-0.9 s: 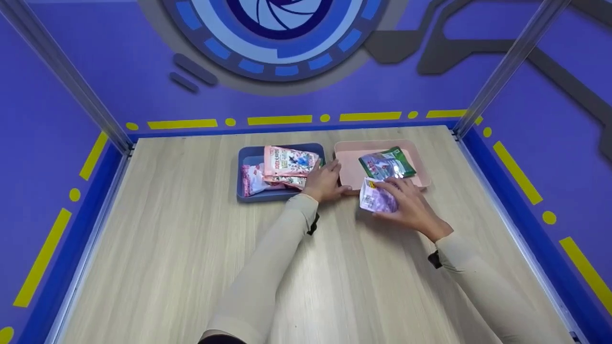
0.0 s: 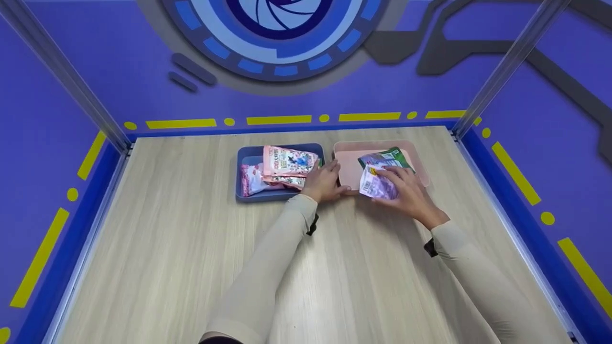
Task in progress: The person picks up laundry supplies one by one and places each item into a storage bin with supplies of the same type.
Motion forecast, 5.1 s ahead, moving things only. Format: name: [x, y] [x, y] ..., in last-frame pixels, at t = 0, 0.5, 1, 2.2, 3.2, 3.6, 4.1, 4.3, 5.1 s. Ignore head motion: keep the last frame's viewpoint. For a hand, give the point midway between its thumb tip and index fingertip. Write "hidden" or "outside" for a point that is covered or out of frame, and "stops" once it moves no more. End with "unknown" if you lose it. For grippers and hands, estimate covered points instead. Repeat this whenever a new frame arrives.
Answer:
small purple and white laundry packet: [379, 183] [376, 174] [374, 170] [371, 162] [369, 158] [368, 159] [365, 160] stops
right hand: [378, 190] [377, 181] [376, 176] [373, 168] [369, 163] [369, 163] [365, 164] stops

